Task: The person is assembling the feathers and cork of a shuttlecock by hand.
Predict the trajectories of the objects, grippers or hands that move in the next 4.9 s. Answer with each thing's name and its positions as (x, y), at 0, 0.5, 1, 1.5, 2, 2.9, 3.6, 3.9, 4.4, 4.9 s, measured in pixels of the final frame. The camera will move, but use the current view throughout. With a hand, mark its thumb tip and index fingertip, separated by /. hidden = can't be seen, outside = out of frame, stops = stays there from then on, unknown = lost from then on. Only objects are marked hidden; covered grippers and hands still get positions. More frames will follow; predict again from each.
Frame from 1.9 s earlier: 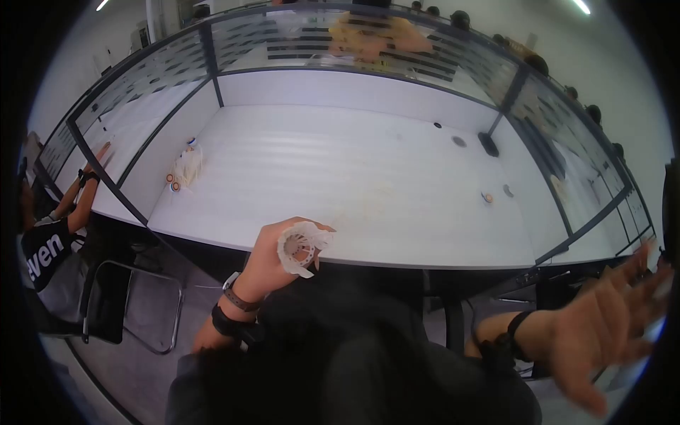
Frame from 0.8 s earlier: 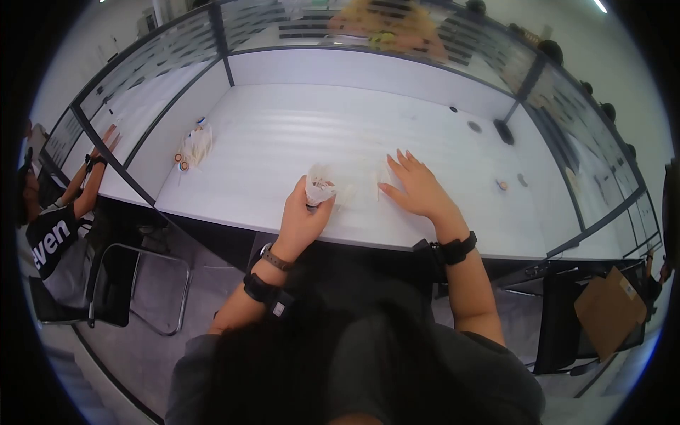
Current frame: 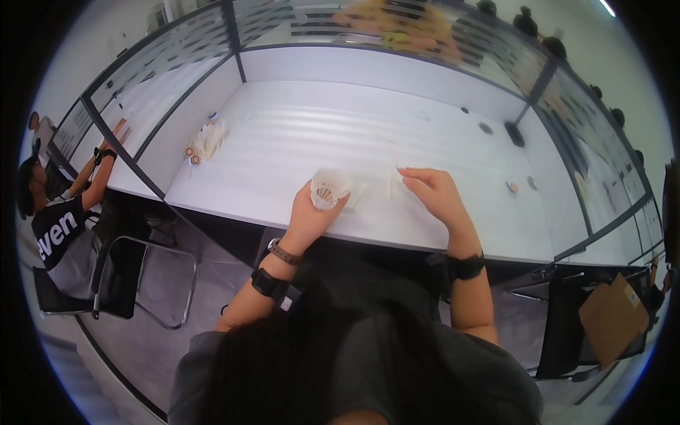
partly assembled white shuttlecock: (328, 189) (367, 239) (395, 218) (371, 221) (374, 214) (383, 229) (389, 206) (390, 191) (397, 131) (387, 151)
white feather: (395, 178) (400, 228) (429, 215) (420, 230) (427, 227) (412, 227) (410, 200) (411, 188) (417, 122) (400, 142)
left hand: (346, 194)/(340, 185) (373, 228)/(377, 215) (398, 224)/(404, 209) (384, 233)/(386, 217) (374, 224)/(381, 202) (384, 230)/(399, 203) (386, 215)/(405, 193) (385, 201)/(404, 178) (402, 146)/(409, 134) (384, 161)/(392, 146)
right hand: (405, 182)/(403, 171) (423, 220)/(405, 229) (425, 232)/(419, 207) (409, 242)/(403, 220) (416, 247)/(410, 230) (403, 248)/(400, 239) (401, 212)/(399, 210) (404, 197)/(403, 196) (415, 121)/(417, 128) (400, 141)/(399, 154)

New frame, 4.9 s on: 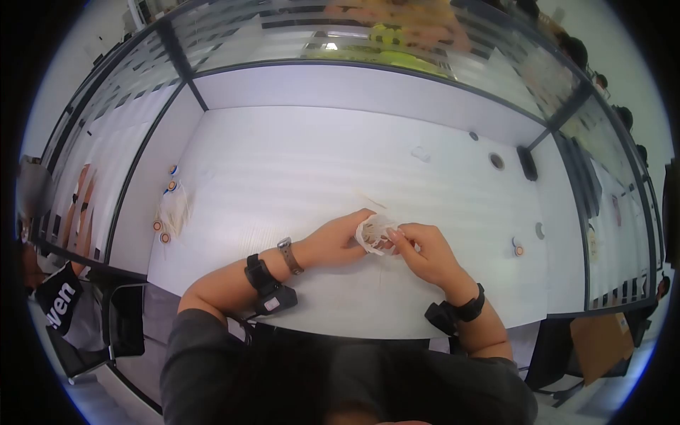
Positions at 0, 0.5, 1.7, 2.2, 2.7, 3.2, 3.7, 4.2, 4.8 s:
partly assembled white shuttlecock: (376, 234) (374, 241) (372, 249) stops
white feather: (392, 232) (392, 237) (391, 240) (392, 240) (392, 244) stops
left hand: (372, 249)/(383, 224) (372, 253)/(380, 229) (370, 256)/(373, 239) (375, 254)/(383, 230) (372, 257)/(379, 237) (376, 263)/(373, 247) (370, 257)/(370, 243) stops

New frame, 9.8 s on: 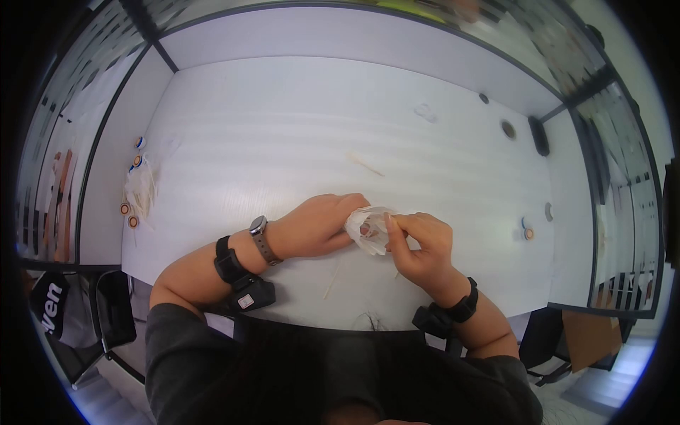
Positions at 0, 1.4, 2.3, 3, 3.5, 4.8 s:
partly assembled white shuttlecock: (370, 228) (368, 231) (369, 230) (366, 214) (329, 160) (350, 189)
white feather: hidden hidden hidden hidden (387, 215) (417, 228)
left hand: (361, 235)/(366, 215) (360, 235)/(365, 217) (361, 237)/(365, 217) (360, 227)/(363, 206) (337, 183)/(335, 157) (355, 208)/(349, 193)
right hand: (387, 222)/(387, 226) (384, 224)/(390, 229) (380, 223)/(389, 235) (390, 219)/(393, 203) (370, 221)/(380, 186) (421, 228)/(425, 224)

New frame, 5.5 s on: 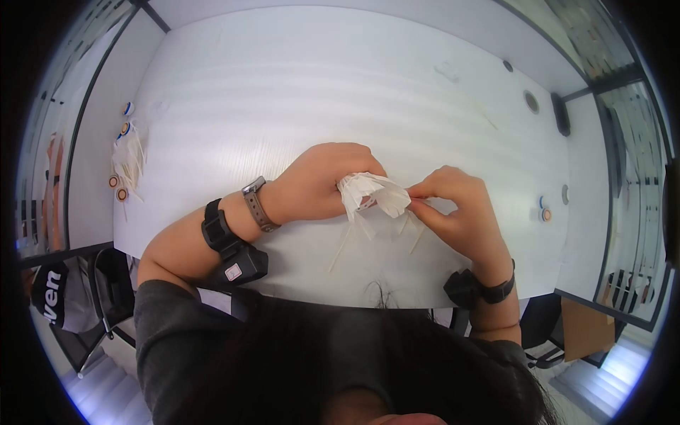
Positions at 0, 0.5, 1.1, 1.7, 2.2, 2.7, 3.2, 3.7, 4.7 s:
partly assembled white shuttlecock: (369, 197) (361, 195) (360, 191) (360, 191) (372, 165) (379, 175) (382, 191) (385, 198) (387, 188)
white feather: (418, 199) (421, 185) (419, 176) (421, 171) (425, 170) (422, 184) (415, 190) (410, 193) (407, 187)
left hand: (377, 203)/(379, 185) (370, 195)/(380, 185) (374, 190)/(383, 176) (374, 190)/(381, 178) (376, 179)/(383, 147) (368, 181)/(390, 149) (371, 200)/(396, 169) (371, 207)/(394, 180) (372, 196)/(393, 171)
right hand: (412, 203)/(411, 195) (429, 181)/(430, 188) (420, 185)/(415, 178) (439, 170)/(431, 163) (427, 174)/(428, 163) (417, 184)/(424, 180) (406, 192)/(410, 192) (402, 197)/(409, 202) (398, 190)/(403, 194)

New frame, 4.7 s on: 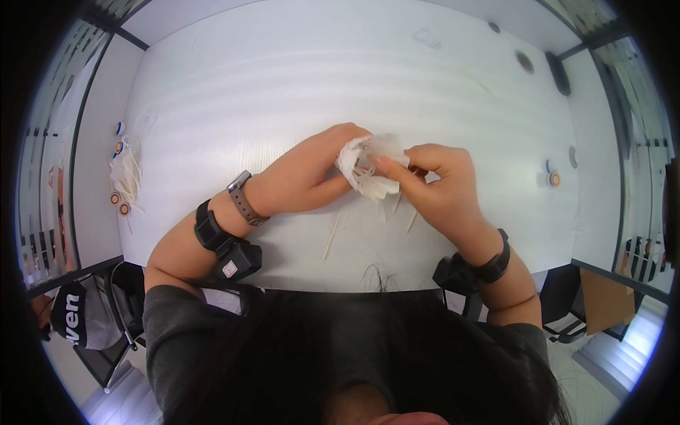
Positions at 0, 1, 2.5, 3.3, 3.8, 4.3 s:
partly assembled white shuttlecock: (371, 165) (347, 116) (349, 118) (353, 137) (339, 174) (317, 160)
white feather: hidden (404, 181) (391, 166) (398, 165) (382, 167) (394, 129)
left hand: (356, 175)/(375, 146) (347, 143)/(349, 117) (346, 144)/(349, 114) (351, 155)/(358, 127) (355, 163)/(359, 156) (338, 142)/(309, 154)
right hand: (380, 165)/(387, 169) (422, 161)/(423, 139) (392, 159)/(379, 144) (398, 147)/(396, 108) (395, 160)/(392, 109) (415, 129)/(394, 131)

